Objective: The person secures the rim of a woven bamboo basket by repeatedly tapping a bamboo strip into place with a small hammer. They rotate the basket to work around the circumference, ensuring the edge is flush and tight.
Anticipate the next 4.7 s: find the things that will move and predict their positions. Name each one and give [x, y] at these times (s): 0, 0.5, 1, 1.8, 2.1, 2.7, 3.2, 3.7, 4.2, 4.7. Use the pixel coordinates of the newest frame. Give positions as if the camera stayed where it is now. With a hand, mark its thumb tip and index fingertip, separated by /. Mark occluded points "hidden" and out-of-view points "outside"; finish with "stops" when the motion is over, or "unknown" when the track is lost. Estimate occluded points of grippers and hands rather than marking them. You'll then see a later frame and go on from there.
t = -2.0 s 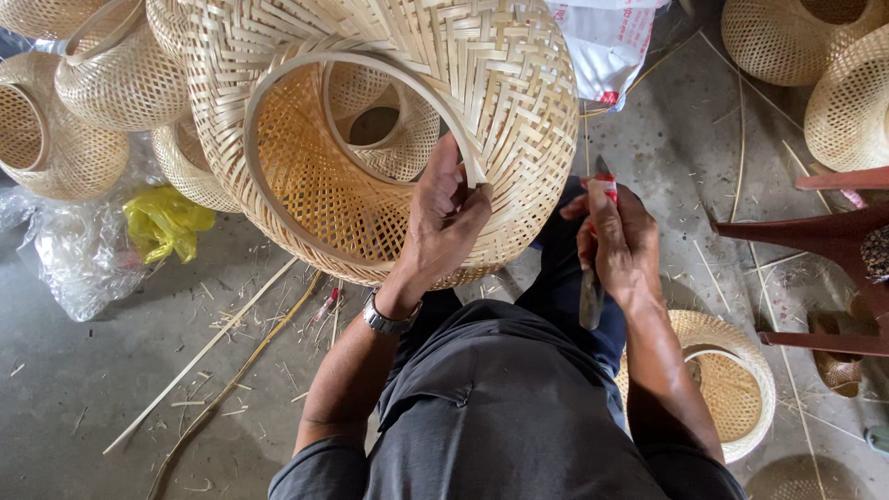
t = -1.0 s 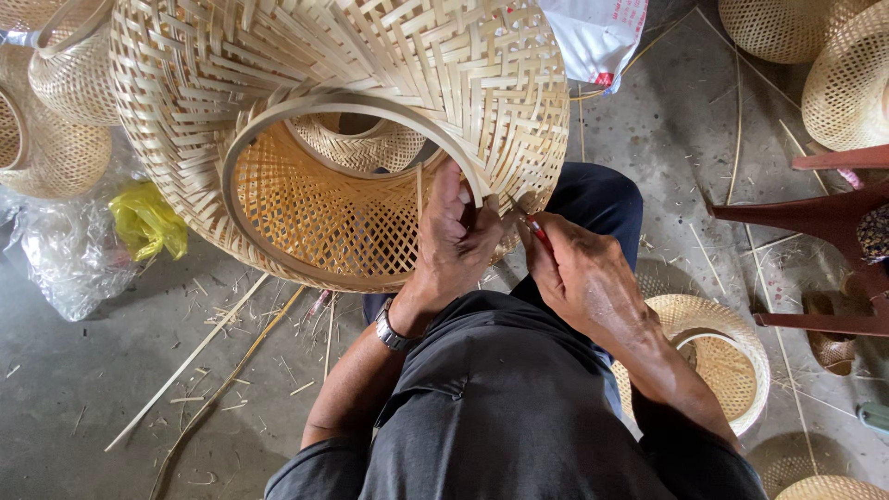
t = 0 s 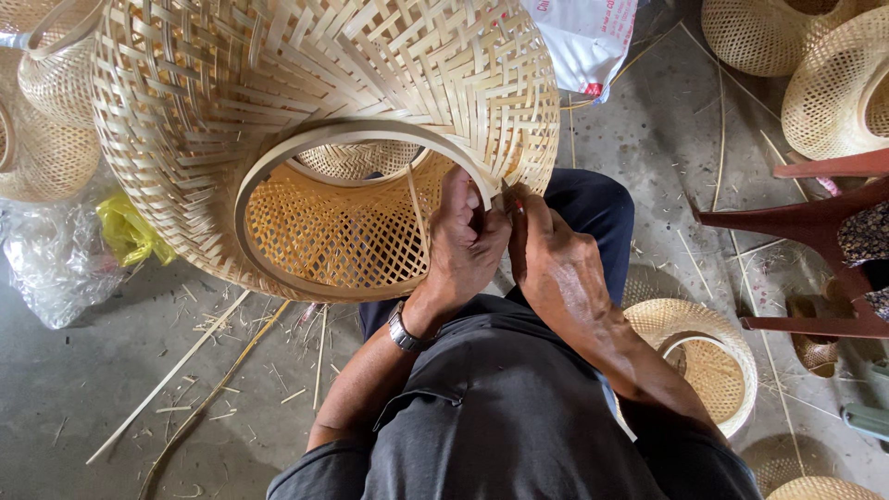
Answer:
knife with red-wrapped blade: [517, 208] [554, 225] [552, 208] [539, 226] [538, 230] [549, 216] [543, 220] [536, 220] [531, 206] [524, 201]
left hand: [497, 203]/[479, 154] [488, 194]/[474, 158] [485, 197]/[475, 155] [476, 195]/[467, 178] [475, 196]/[464, 183] [476, 194]/[464, 184] [472, 194]/[466, 183] [477, 196]/[468, 190] stops
right hand: [518, 223]/[522, 194] [541, 218]/[537, 207] [509, 188]/[510, 167] [507, 214]/[505, 170] [511, 221]/[505, 175] [510, 198]/[521, 191] [502, 202]/[514, 193] [510, 209]/[526, 202] [519, 198]/[530, 190] [514, 196]/[526, 187]

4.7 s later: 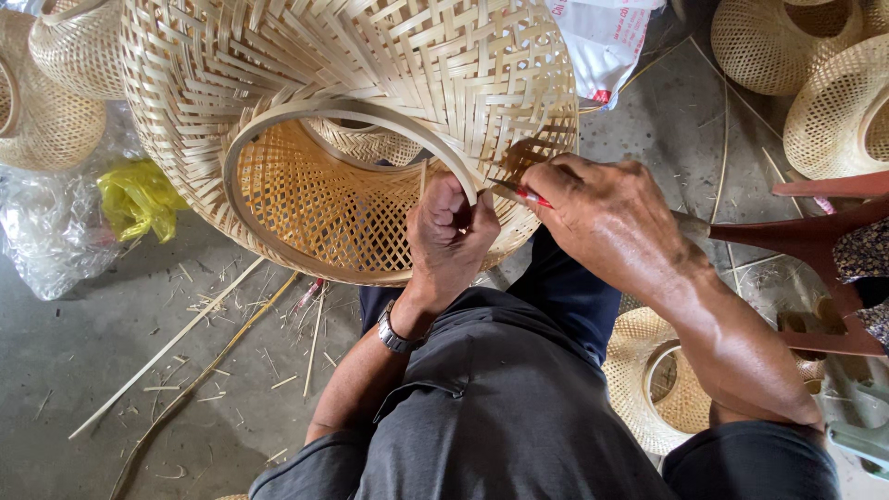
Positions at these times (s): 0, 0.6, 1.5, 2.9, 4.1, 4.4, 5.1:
knife with red-wrapped blade: [539, 200] [544, 198] [539, 229] [514, 208] [511, 202] [512, 202] [522, 189]
left hand: [488, 195]/[480, 190] [484, 196]/[476, 184] [504, 200]/[487, 165] [500, 194]/[486, 171] stops
right hand: [530, 195]/[542, 187] [528, 196]/[542, 183] [540, 242]/[547, 250] [523, 224]/[530, 210] [516, 220]/[522, 187] [517, 220]/[524, 184] [531, 206]/[529, 210]

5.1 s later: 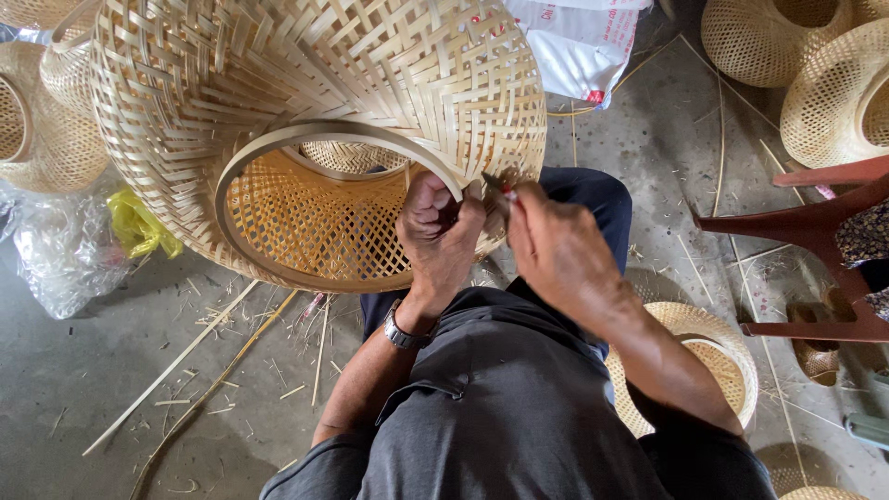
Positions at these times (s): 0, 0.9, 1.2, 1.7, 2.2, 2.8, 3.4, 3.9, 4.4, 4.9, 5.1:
large woven bamboo basket: [320, 121] [321, 120] [318, 124] [317, 124] [327, 121] [349, 130] [363, 135] stops
knife with red-wrapped blade: [506, 192] [506, 174] [556, 232] [575, 176] [553, 214] [595, 182] [609, 195] [562, 207] [590, 206] [556, 223] [553, 223]
left hand: [475, 189]/[467, 177] [467, 187]/[459, 169] [463, 192]/[456, 168] [452, 190]/[445, 169] [434, 182]/[441, 156] [468, 196]/[450, 162] [492, 212]/[479, 168] [499, 203]/[491, 165] [495, 203]/[484, 171] [483, 199]/[475, 171] [480, 196]/[478, 176]
right hand: [516, 207]/[514, 212] [507, 184]/[491, 184] [505, 186]/[500, 212] [522, 178]/[545, 170] [494, 219]/[467, 168] [536, 174]/[548, 124] [541, 197]/[555, 144] [538, 209]/[502, 185] [541, 195]/[521, 170] [531, 222]/[510, 185] [531, 226]/[506, 190]

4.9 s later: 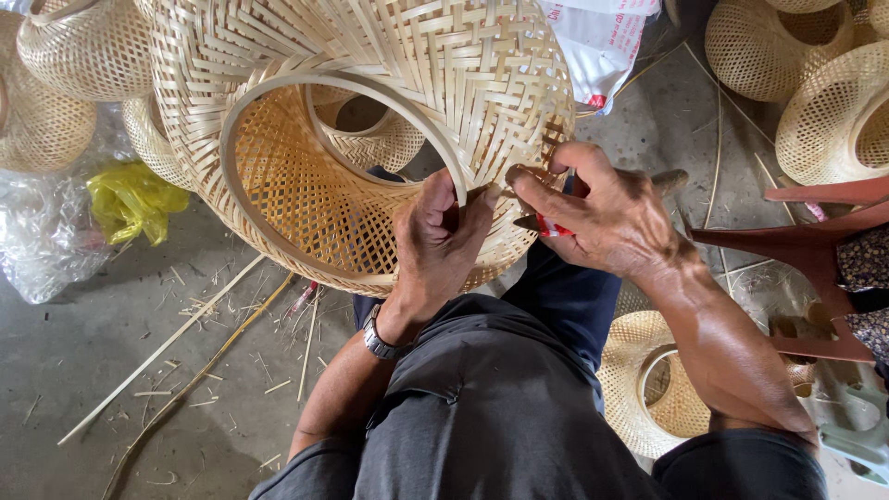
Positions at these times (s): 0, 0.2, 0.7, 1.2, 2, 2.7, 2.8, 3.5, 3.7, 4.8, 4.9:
large woven bamboo basket: [363, 122] [367, 121] [371, 118] [379, 121] [385, 112] [383, 126] [384, 127] [377, 130] [381, 130] [377, 123] [375, 125]
knife with red-wrapped blade: [563, 222] [559, 222] [586, 148] [592, 150] [587, 164] [580, 174] [580, 175] [578, 195] [580, 204] [570, 226] [570, 228]
left hand: [492, 193]/[486, 164] [489, 190]/[488, 169] [481, 193]/[483, 180] [497, 197]/[485, 157] [484, 175]/[481, 110] [507, 212]/[463, 109] [508, 213]/[465, 112] [504, 232]/[461, 125] [499, 224]/[469, 135] [506, 199]/[509, 174] [507, 199]/[512, 175]
right hand: [537, 220]/[519, 181] [537, 224]/[515, 185] [517, 153]/[579, 71] [523, 163]/[587, 75] [508, 182]/[599, 84] [505, 190]/[584, 99] [506, 190]/[586, 99] [512, 227]/[578, 111] [517, 235]/[579, 125] [595, 231]/[575, 221] [573, 232]/[584, 197]

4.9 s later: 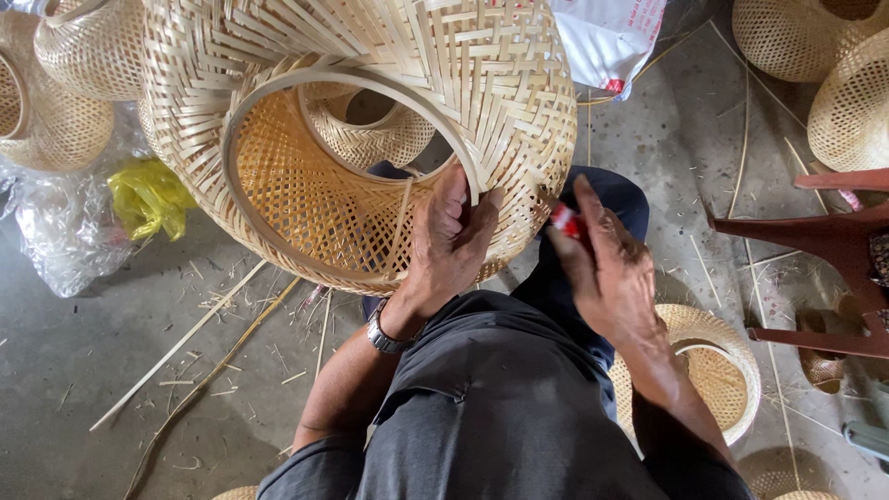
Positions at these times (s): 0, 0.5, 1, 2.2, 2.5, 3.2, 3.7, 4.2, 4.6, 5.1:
large woven bamboo basket: [360, 121] [355, 122] [351, 124] [360, 119] [369, 120] [381, 123] [383, 85] stops
knife with red-wrapped blade: [567, 222] [571, 229] [565, 228] [534, 239] [610, 183] [591, 210] [601, 208] [589, 171] [580, 181] [615, 152]
left hand: [498, 194]/[502, 170] [501, 194]/[499, 174] [502, 194]/[498, 181] [487, 199]/[488, 171] [488, 195]/[475, 197] [493, 195]/[480, 165] [451, 204]/[443, 165] [454, 216]/[448, 178] [457, 220]/[448, 176] [462, 222]/[447, 176]
right hand: [570, 226]/[582, 190] [536, 225]/[557, 186] [542, 227]/[558, 192] [531, 245]/[514, 185] [564, 187]/[607, 129] [533, 206]/[567, 127] [549, 198]/[584, 141] [503, 196]/[577, 82] [515, 171]/[575, 91] [575, 138]/[593, 100]

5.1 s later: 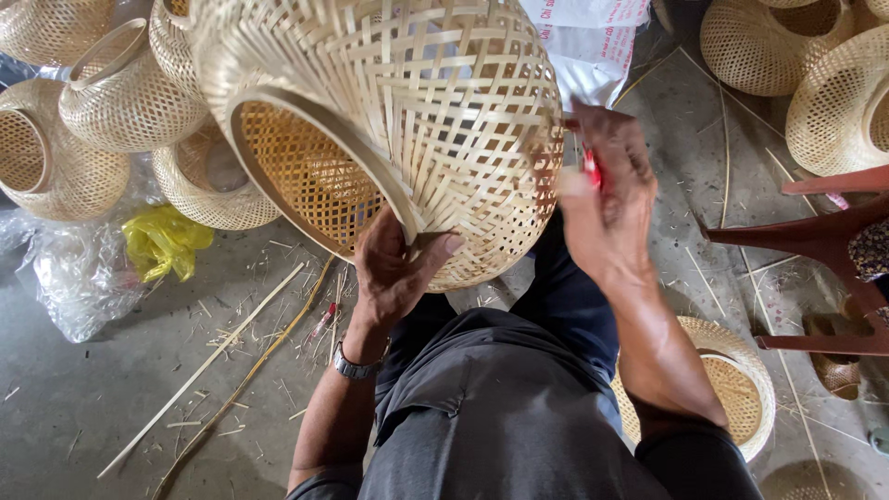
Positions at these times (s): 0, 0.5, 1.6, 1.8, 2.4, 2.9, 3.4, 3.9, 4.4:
large woven bamboo basket: [375, 125] [434, 145] [442, 157] [433, 150] [411, 120] [407, 131] [380, 131] [352, 146] [343, 140]
knife with red-wrapped blade: [590, 169] [602, 209] [653, 197] [639, 108] [582, 204] [586, 208] [597, 223] [558, 260] [528, 282]
left hand: [455, 243]/[439, 200] [430, 208]/[424, 171] [446, 204]/[447, 165] [444, 197]/[436, 160] [476, 214]/[458, 183] [364, 144]/[417, 113] [412, 129]/[422, 89] [393, 139]/[392, 102] [393, 151]/[389, 119]
right hand: [552, 159]/[566, 125] [590, 238]/[564, 173] [547, 224]/[516, 198] [609, 141]/[628, 135] [548, 193]/[570, 113] [561, 209]/[568, 132] [597, 163]/[590, 139] [509, 266]/[519, 201] [492, 291]/[503, 190]

